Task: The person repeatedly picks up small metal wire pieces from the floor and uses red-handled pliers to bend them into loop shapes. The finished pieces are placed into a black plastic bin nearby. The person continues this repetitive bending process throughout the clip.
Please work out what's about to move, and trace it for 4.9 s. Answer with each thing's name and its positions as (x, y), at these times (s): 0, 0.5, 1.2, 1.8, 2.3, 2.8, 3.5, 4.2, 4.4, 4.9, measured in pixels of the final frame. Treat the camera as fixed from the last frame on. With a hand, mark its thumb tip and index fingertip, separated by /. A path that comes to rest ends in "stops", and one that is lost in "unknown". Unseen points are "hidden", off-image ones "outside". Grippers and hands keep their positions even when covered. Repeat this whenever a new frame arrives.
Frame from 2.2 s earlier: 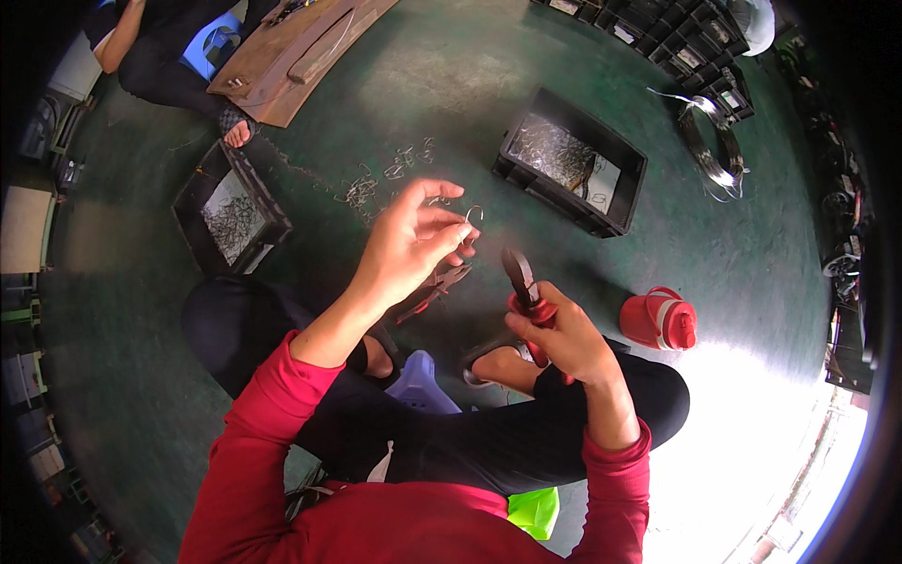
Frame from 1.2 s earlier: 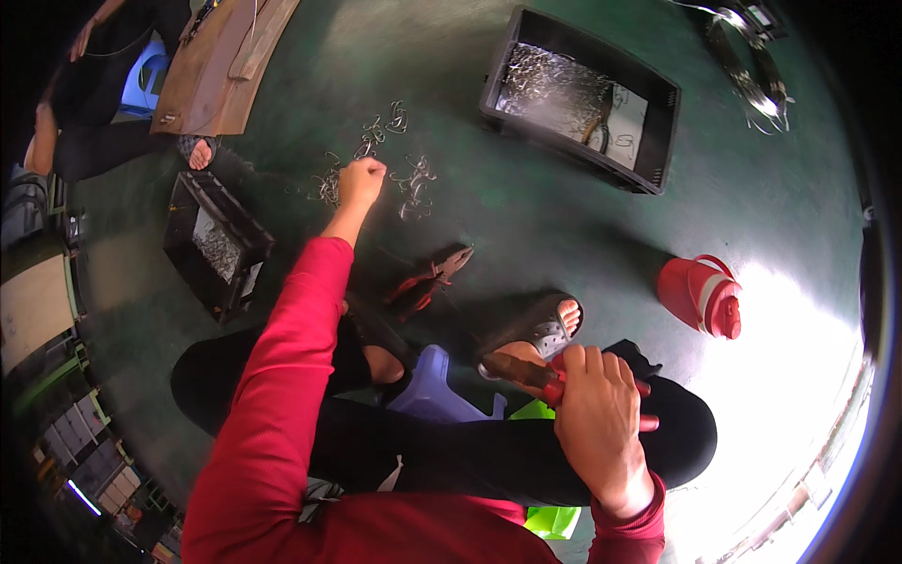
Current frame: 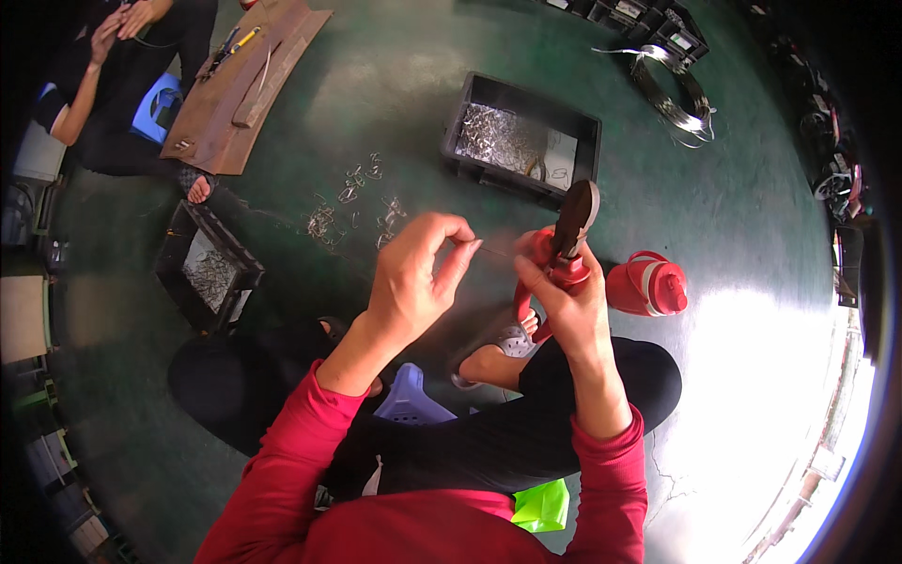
red-handled pliers: (565, 261) (552, 285) (479, 303) (473, 311) (481, 312) (488, 307) (488, 303) (441, 344) (441, 344) (475, 304)
small metal wire hook: (490, 250) (472, 292) (410, 256) (415, 270) (421, 274) (421, 277) (422, 276) (390, 251) (394, 257) (411, 259)
left hand: (470, 239)/(462, 233) (444, 249)/(460, 271) (397, 266)/(410, 248) (401, 279)/(421, 272) (405, 284)/(428, 274) (406, 289)/(430, 274) (412, 293)/(432, 270) (376, 251)/(401, 236) (380, 263)/(404, 245) (385, 257)/(416, 256)
right hand: (519, 261)/(533, 250) (500, 298)/(513, 280) (465, 333)/(472, 317) (458, 343)/(463, 325) (463, 338)/(472, 324) (463, 322)/(477, 307) (467, 305)/(478, 288) (422, 355)/(415, 362) (423, 360)/(413, 366) (452, 328)/(467, 314)

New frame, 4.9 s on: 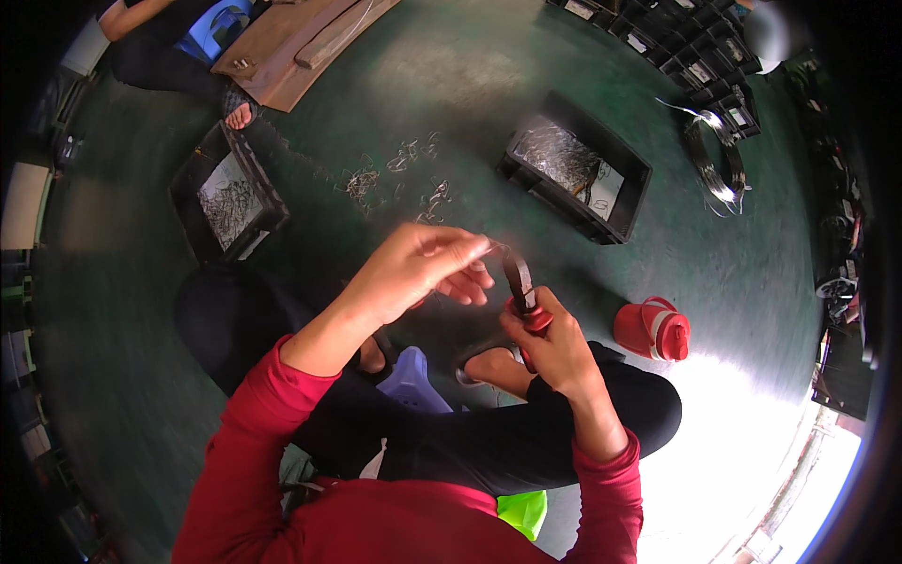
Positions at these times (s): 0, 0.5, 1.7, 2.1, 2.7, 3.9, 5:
red-handled pliers: (527, 305) (527, 310) (532, 302) (557, 336) (553, 352) (561, 298) (518, 321)
small metal wire hook: (495, 245) (497, 260) (499, 257) (510, 219) hidden hidden hidden
small metal wire hook: hidden hidden hidden hidden (401, 161) (531, 213) (509, 244)
left hand: (474, 236)/(495, 244) (485, 264)/(507, 262) (487, 269)/(509, 257) (500, 220)/(498, 220) (403, 162)/(398, 162) (521, 211)/(524, 205) (487, 243)/(494, 229)
right hand: (502, 322)/(515, 313) (502, 326)/(515, 313) (504, 312)/(521, 296) (570, 349)/(575, 327) (567, 361)/(571, 339) (545, 310)/(560, 298) (495, 336)/(479, 341)

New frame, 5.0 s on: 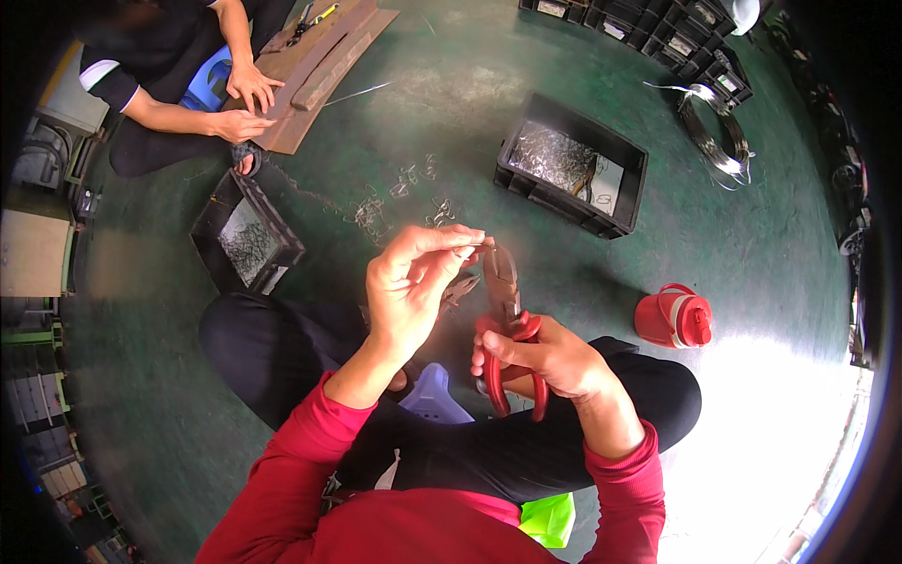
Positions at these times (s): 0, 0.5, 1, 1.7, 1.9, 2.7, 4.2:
red-handled pliers: (509, 320) (522, 312) (529, 310) (523, 322) (522, 324) stops
small metal wire hook: (481, 245) (472, 258) (468, 269) (472, 278) (471, 280) (471, 281) (453, 240)
left hand: (460, 247)/(464, 234) (455, 260)/(473, 249) (450, 273)/(482, 264) (459, 285)/(487, 280) (458, 287)/(486, 282) (457, 286)/(487, 281) (445, 252)/(450, 250)
right hand: (484, 336)/(474, 344) (505, 329)/(521, 318) (533, 313)/(540, 295) (504, 346)/(514, 332) (499, 349)/(508, 336) (496, 349)/(507, 339) (491, 342)/(493, 341)

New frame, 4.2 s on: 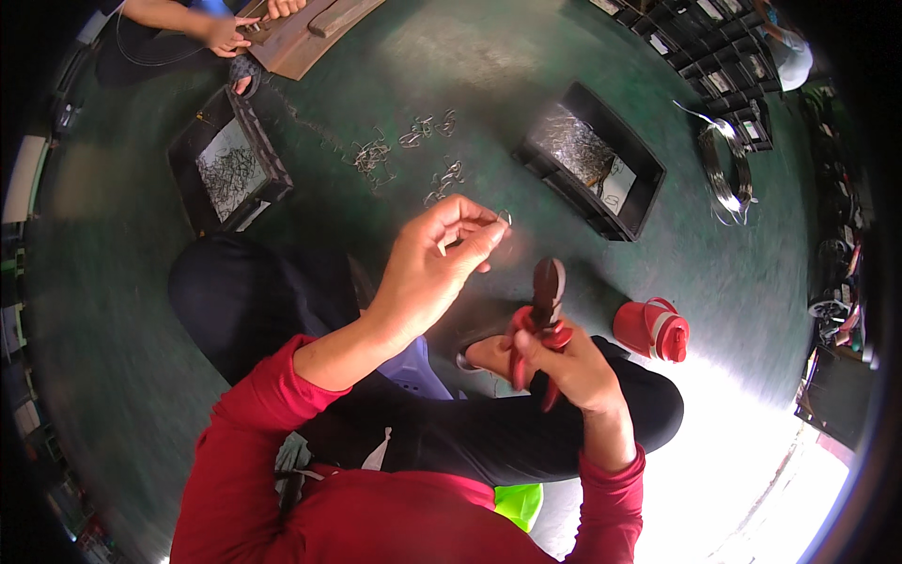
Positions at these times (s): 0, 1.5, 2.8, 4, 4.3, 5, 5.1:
red-handled pliers: (543, 324) (548, 322) (563, 326) (554, 318) (570, 307) (581, 343) (583, 343)
small metal wire hook: (506, 220) (526, 259) (525, 276) (523, 269) (521, 257) (558, 155) hidden
left hand: (496, 231)/(497, 229) (503, 264)/(520, 251) (507, 275)/(541, 278) (508, 280)/(539, 270) (504, 265)/(514, 256) (553, 158)/(545, 151) (484, 160)/(483, 156)
right hand: (517, 334)/(512, 331) (524, 339)/(536, 335) (535, 350)/(546, 335) (536, 318)/(555, 312) (553, 324)/(571, 310) (591, 359)/(596, 337) (592, 358)/(597, 337)

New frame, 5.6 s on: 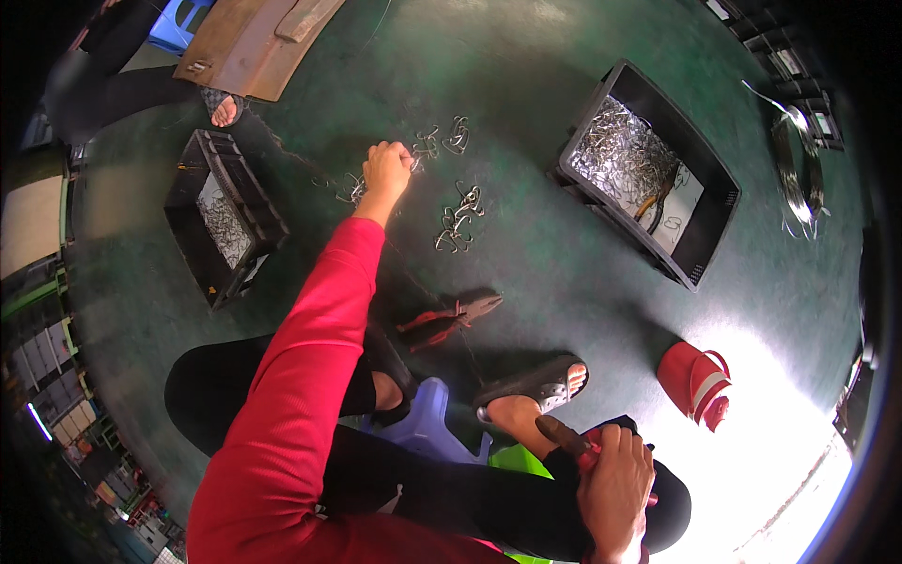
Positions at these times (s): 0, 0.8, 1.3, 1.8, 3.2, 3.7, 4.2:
red-handled pliers: (585, 451) (574, 439) (559, 451) (511, 494) (552, 486) (563, 485) (562, 500)
small metal wire hook: (414, 162) (464, 207) (519, 318) (486, 494) (487, 477) (494, 467) (491, 482)
left hand: (411, 156)/(404, 154) (461, 205)/(456, 199) (483, 306)/(495, 295) (450, 489)/(466, 481) (458, 482)/(497, 469) (466, 474)/(491, 460) (468, 475)/(434, 498)
right hand: (591, 462)/(600, 445) (582, 456)/(594, 441) (538, 469)/(561, 445) (480, 514)/(479, 487) (525, 501)/(572, 484) (542, 497)/(585, 483) (517, 514)/(582, 495)

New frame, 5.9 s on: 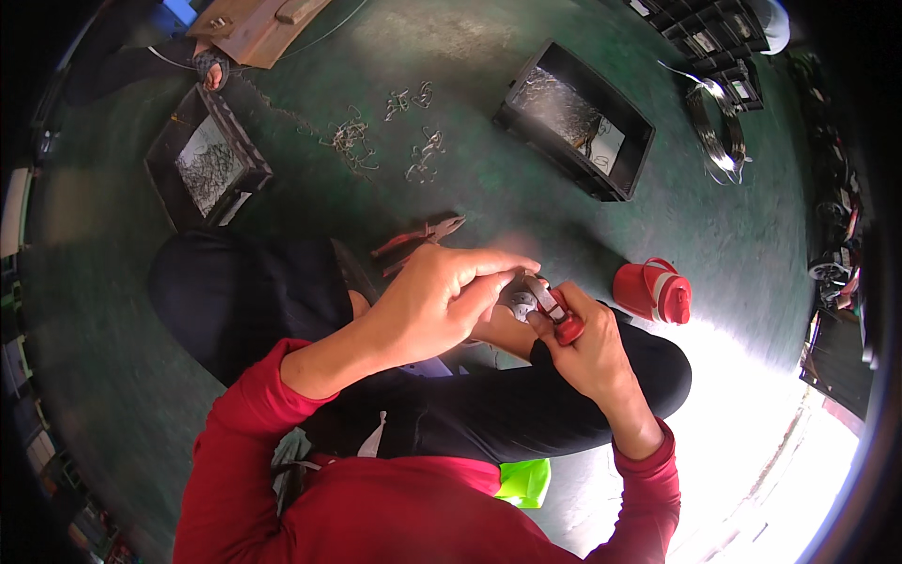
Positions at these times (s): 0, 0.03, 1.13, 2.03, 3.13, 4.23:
red-handled pliers: (558, 314) (558, 314) (556, 322) (563, 321) (534, 327) (554, 307)
small metal wire hook: (520, 272) (520, 272) (520, 273) (523, 282) (489, 216) (517, 248)
left hand: (501, 275)/(531, 269) (500, 275)/(530, 268) (502, 276)/(534, 278) (504, 288)/(529, 281) (481, 222)/(501, 222) (497, 262)/(506, 252)
right hand: (535, 320)/(553, 310) (535, 317)/(554, 308) (532, 340)/(546, 326) (537, 326)/(557, 322) (513, 341)/(502, 338) (529, 322)/(547, 311)

